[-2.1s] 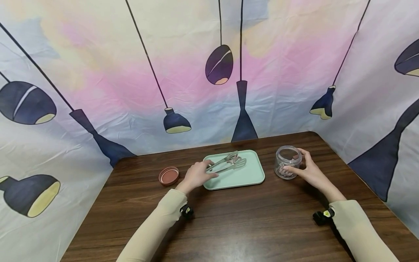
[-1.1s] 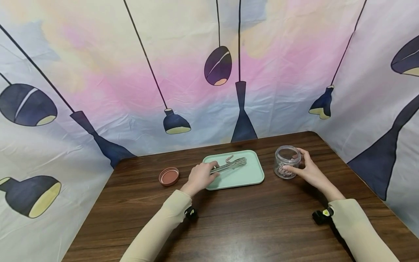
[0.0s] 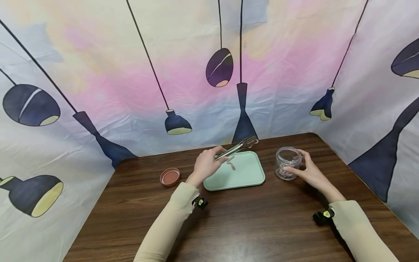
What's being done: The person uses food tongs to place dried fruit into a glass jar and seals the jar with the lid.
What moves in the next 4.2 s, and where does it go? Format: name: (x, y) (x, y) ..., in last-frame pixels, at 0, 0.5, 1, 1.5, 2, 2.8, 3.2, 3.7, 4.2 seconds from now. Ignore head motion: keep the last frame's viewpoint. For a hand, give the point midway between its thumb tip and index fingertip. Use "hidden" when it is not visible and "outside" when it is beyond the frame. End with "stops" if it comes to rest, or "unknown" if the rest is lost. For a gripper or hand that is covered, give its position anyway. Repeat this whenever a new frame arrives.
metal food tongs: (236, 148) (255, 146) (260, 149) (251, 148) (251, 151) (255, 162) (255, 161) (253, 162) (252, 158)
curled dried fruit strip: (251, 143) (270, 153) (268, 167) (268, 167) (268, 167) (268, 167) (268, 166) (266, 165) (266, 161)
left hand: (223, 155) (241, 154) (246, 156) (238, 154) (237, 154) (240, 164) (240, 163) (239, 165) (238, 161)

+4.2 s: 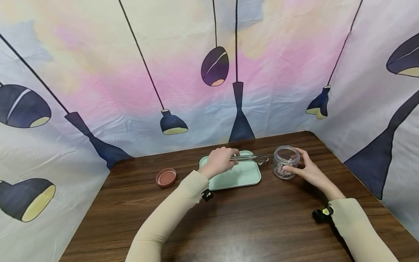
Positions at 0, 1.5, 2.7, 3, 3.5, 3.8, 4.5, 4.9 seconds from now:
metal food tongs: (249, 158) (266, 149) (248, 140) (229, 143) (201, 145) (201, 152) (210, 170) (213, 170)
curled dried fruit strip: (263, 160) (283, 151) hidden hidden hidden hidden hidden hidden
left hand: (234, 161) (251, 153) (232, 146) (215, 147) (187, 150) (188, 157) (195, 177) (198, 176)

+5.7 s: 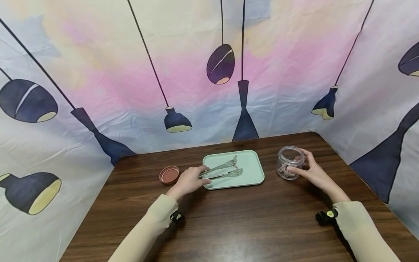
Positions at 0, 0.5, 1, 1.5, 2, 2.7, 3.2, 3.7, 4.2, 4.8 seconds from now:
metal food tongs: (221, 170) (221, 172) (220, 172) (218, 169) (216, 156) (237, 140) (260, 131) (281, 137) (279, 148) (277, 149)
dried fruit strip: (234, 166) (233, 169) (233, 169) (231, 167) (228, 153) (249, 138) (273, 128) (294, 134) (293, 147) (292, 147)
left hand: (206, 175) (207, 177) (206, 177) (203, 175) (203, 162) (223, 146) (244, 137) (264, 143) (264, 155) (263, 154)

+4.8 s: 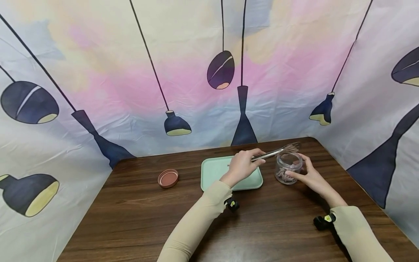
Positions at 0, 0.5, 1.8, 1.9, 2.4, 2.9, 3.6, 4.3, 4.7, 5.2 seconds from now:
metal food tongs: (276, 153) (272, 147) (228, 153) (227, 156) (222, 165) (220, 166) (220, 166) (226, 154) (241, 149) (257, 147)
short dried fruit strip: (232, 163) (232, 163) (232, 163) (232, 163) (232, 163) (232, 162) (233, 161) (242, 150) (259, 143) (277, 143)
left hand: (261, 158) (256, 152) (215, 158) (213, 161) (208, 170) (206, 172) (207, 171) (213, 160) (227, 154) (243, 153)

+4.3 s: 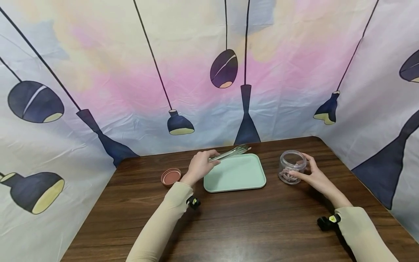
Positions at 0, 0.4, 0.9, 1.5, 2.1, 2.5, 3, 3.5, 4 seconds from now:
metal food tongs: (228, 154) (244, 148) (261, 146) (273, 154) (273, 156) (273, 158) (267, 157) (243, 156) (217, 162)
short dried fruit strip: (245, 149) (262, 142) (281, 142) (295, 151) (295, 154) hidden hidden hidden hidden
left hand: (215, 159) (230, 153) (246, 153) (257, 160) (259, 162) (260, 162) (253, 161) (229, 161) (201, 167)

